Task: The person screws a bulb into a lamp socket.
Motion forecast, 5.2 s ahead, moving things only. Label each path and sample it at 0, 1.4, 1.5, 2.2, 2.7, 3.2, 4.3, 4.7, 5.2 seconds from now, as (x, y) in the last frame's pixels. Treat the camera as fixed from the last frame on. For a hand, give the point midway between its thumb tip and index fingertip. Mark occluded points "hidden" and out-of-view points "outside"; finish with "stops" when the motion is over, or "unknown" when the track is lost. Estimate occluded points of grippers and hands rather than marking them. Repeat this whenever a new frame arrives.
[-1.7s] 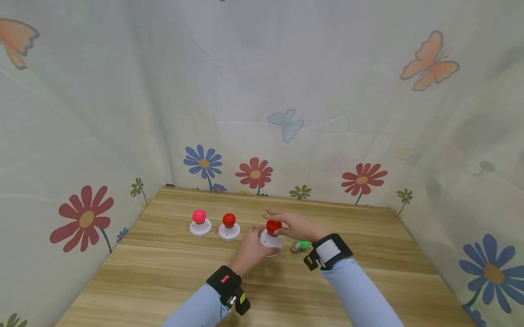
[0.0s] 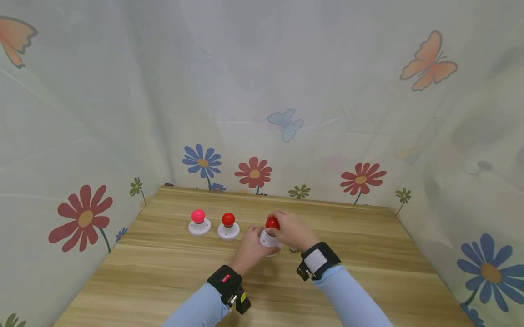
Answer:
red light bulb: (273, 224) (272, 225) (272, 225) (267, 222) (263, 223) (225, 202) (174, 226) stops
white lamp socket: (269, 238) (266, 237) (266, 237) (266, 235) (262, 235) (227, 212) (180, 234) stops
left hand: (278, 235) (276, 234) (276, 234) (272, 230) (267, 231) (233, 210) (181, 234) (202, 207) (235, 244)
right hand: (271, 223) (270, 221) (269, 221) (316, 209) (327, 242) (325, 243) (324, 243) (322, 243) (320, 245)

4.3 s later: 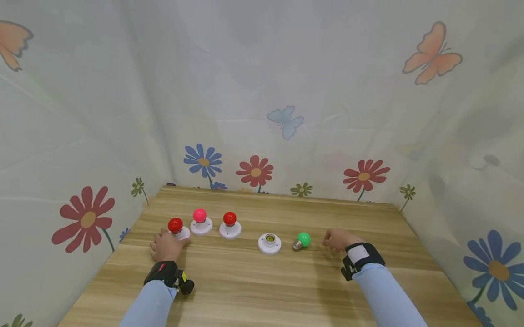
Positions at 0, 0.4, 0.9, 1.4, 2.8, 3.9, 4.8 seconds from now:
green light bulb: (303, 240) (303, 240) (303, 240) (303, 240) (303, 240) (302, 240) (279, 199)
white lamp socket: (269, 243) (269, 243) (269, 243) (269, 243) (269, 214) (269, 219) (273, 221)
left hand: (183, 233) (203, 207) (237, 243) (245, 243) (276, 214) (277, 218) (280, 220)
right hand: (326, 241) (324, 241) (322, 244) (321, 244) (316, 245) (304, 236) (279, 197)

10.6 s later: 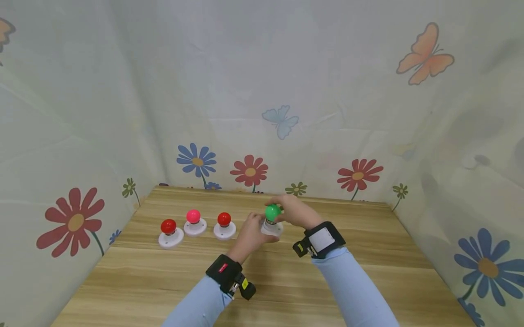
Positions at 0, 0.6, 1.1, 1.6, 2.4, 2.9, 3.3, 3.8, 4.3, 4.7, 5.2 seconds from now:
right hand: (274, 212) (274, 214) (269, 209) (270, 211) (272, 209) (271, 210) (271, 212) (268, 204) (268, 210) (269, 210) (267, 202)

